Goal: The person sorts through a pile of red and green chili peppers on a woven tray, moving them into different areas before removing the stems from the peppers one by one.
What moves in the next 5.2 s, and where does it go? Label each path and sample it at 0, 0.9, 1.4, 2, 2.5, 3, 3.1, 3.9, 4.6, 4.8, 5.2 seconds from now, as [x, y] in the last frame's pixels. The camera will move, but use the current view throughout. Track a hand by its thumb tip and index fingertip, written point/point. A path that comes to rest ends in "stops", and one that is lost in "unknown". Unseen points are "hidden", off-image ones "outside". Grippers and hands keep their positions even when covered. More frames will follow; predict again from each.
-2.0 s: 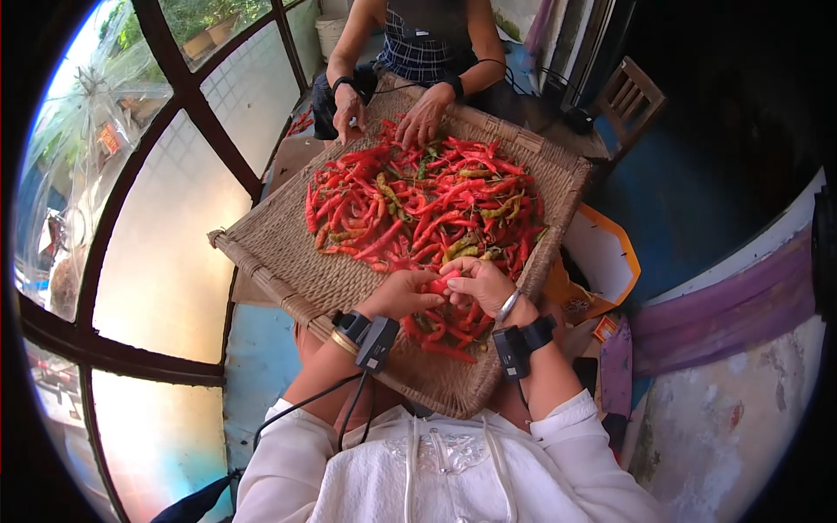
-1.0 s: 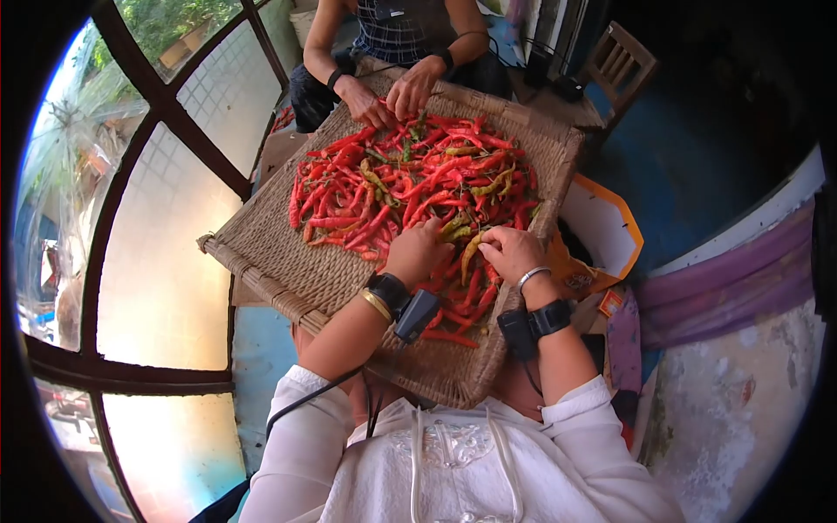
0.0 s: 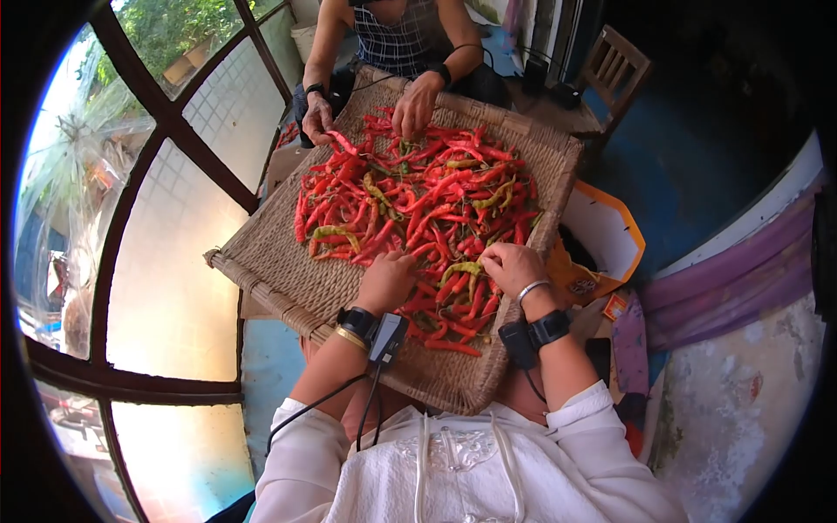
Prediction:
wrinkled yellow-green chili: [460, 269] [460, 269] [460, 269] [449, 271] [412, 246] [373, 220] [373, 220] [373, 220] [393, 221] [387, 247] [351, 255]
wrinkled orange-red chili: hidden hidden hidden hidden hidden hidden hidden hidden [409, 248] [408, 240] [363, 251]
left hand: [414, 276]/[414, 262] [337, 251]/[336, 257] [365, 248]/[370, 242] [392, 297]/[388, 291] [371, 267]/[372, 265] [378, 271]/[370, 270] [389, 278]/[377, 276] [395, 295]/[386, 294] [384, 246]/[388, 237] [369, 258]/[361, 262] [317, 234]/[311, 236]
right hand: [482, 259]/[488, 258] [483, 254]/[487, 252] [485, 254]/[488, 253] [462, 262]/[461, 256] [464, 262]/[460, 261] [414, 235]/[411, 217] [426, 243]/[425, 235] [402, 218]/[397, 208] [428, 240]/[430, 238] [426, 226]/[428, 229] [398, 244]/[387, 221]

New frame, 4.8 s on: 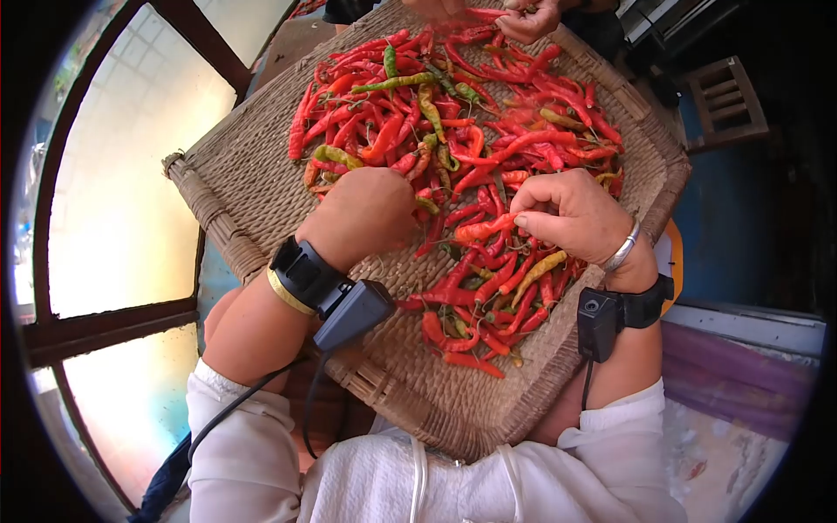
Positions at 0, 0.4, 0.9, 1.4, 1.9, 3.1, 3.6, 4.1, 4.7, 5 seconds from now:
wrinkled yellow-green chili: [426, 204] [375, 199] [294, 195] stops
wrinkled orange-red chili: [484, 229] [394, 211] hidden hidden hidden hidden hidden hidden hidden hidden
slender red chili: hidden hidden [426, 245] [406, 258] hidden hidden hidden hidden hidden hidden
orange-red chili: hidden hidden hidden hidden hidden [441, 246] [413, 226] [310, 138] stops
left hand: [398, 218]/[384, 220] [322, 164]/[312, 165] [407, 227]/[411, 216] [369, 237]/[364, 237] [424, 246]/[437, 219] [419, 240]/[420, 218] [380, 231]/[382, 223] [423, 236]/[425, 225] [394, 204]/[388, 198] [367, 196]/[360, 189]
right hand: [522, 222]/[520, 223] [453, 215]/[446, 174] [449, 288]/[447, 282] [480, 231]/[482, 232] [502, 207]/[506, 189] [463, 251]/[473, 243] [481, 214]/[487, 202] [494, 202]/[500, 193] [469, 214]/[465, 210] [452, 198]/[447, 175]

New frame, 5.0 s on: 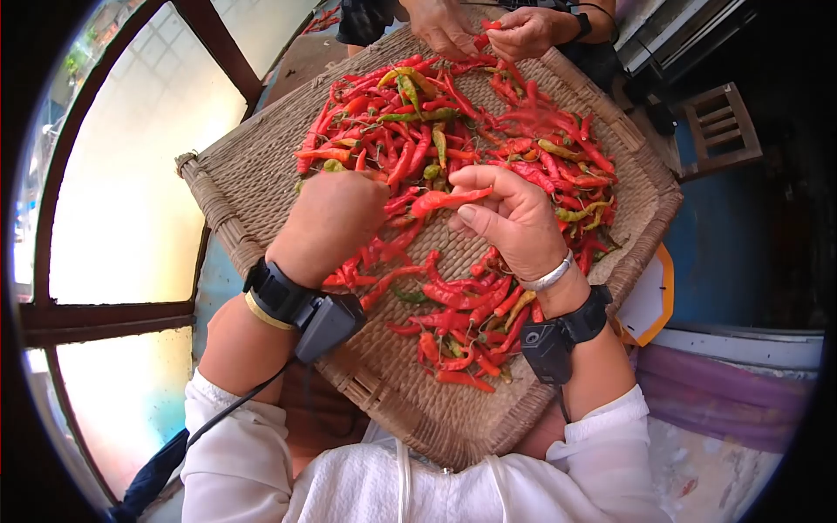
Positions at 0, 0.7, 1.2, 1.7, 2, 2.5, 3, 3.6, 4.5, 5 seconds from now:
dark green chili: [412, 297] hidden hidden [400, 228] [361, 213] stops
long red chili: hidden hidden [442, 286] [450, 291] [450, 217] [386, 120] stops
left hand: [374, 213]/[368, 206] [407, 302]/[401, 298] [387, 282]/[380, 275] [399, 296]/[404, 289] [372, 232]/[379, 222] [427, 263]/[426, 256] [425, 275]/[418, 265] [419, 276]/[405, 264] [414, 280]/[406, 273] [460, 295]/[469, 265]
right hand: [453, 219]/[450, 198] [443, 283]/[452, 277] [463, 258]/[469, 258] [453, 242]/[453, 225] [492, 254]/[511, 247] [477, 234]/[480, 229] [495, 252]/[496, 241] [475, 245]/[473, 245] [530, 200]/[539, 177] [526, 217]/[532, 209]

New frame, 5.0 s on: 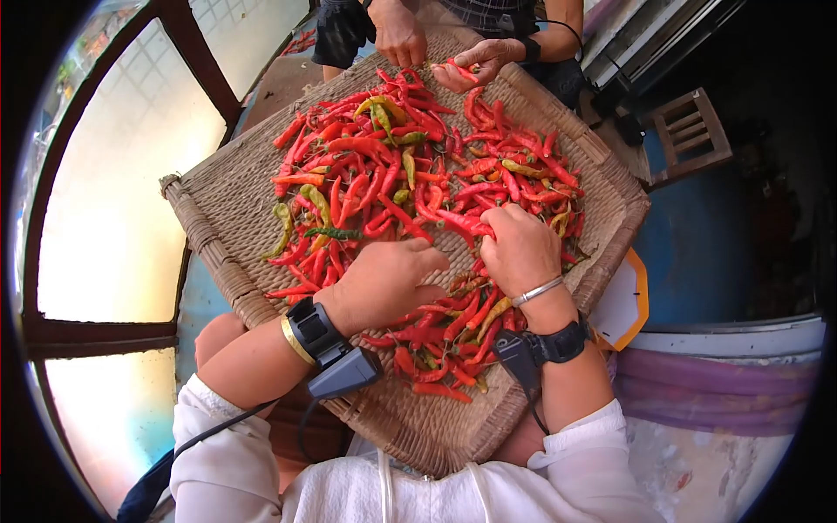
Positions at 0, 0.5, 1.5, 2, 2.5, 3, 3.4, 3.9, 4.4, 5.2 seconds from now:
red chili: [463, 224] [451, 256] [324, 169] hidden hidden hidden hidden hidden hidden hidden
red chili: hidden hidden [473, 288] [438, 282] [415, 203] [331, 160] hidden hidden hidden hidden
curved red chili: hidden hidden [458, 266] [440, 261] [438, 263] [426, 282] [445, 269] [330, 125] hidden hidden
left hand: [430, 309]/[438, 281] [432, 266]/[424, 267] [453, 291]/[447, 300] [433, 265]/[434, 242] [400, 223]/[396, 233] [370, 177]/[391, 186] [430, 280]/[423, 272] [327, 141]/[366, 152] [446, 276]/[448, 263] [469, 306]/[481, 271]
right hand: [491, 233]/[496, 225] [487, 272]/[474, 252] [468, 259]/[457, 238] [461, 252]/[450, 240] [467, 232]/[462, 231] [449, 267]/[447, 258] [448, 269]/[447, 257] [522, 262]/[528, 250] [531, 253]/[527, 249] [494, 299]/[498, 304]

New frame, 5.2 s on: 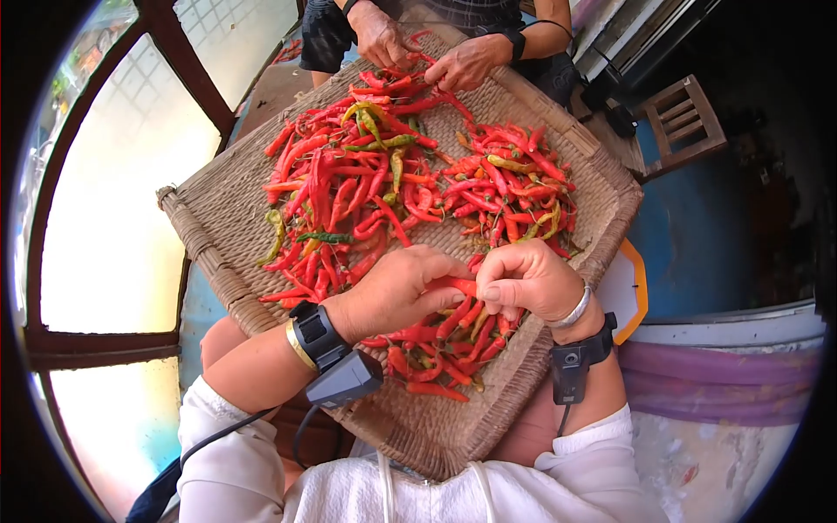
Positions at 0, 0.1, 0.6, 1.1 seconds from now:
plump red chili: [454, 285] [465, 285] [465, 256] hidden
left hand: [456, 303]/[467, 268] [459, 305]/[461, 286] [448, 275]/[445, 285] [380, 181]/[419, 201]
right hand: [478, 295]/[483, 300] [488, 275]/[485, 275] [492, 241]/[486, 241] [502, 263]/[514, 254]

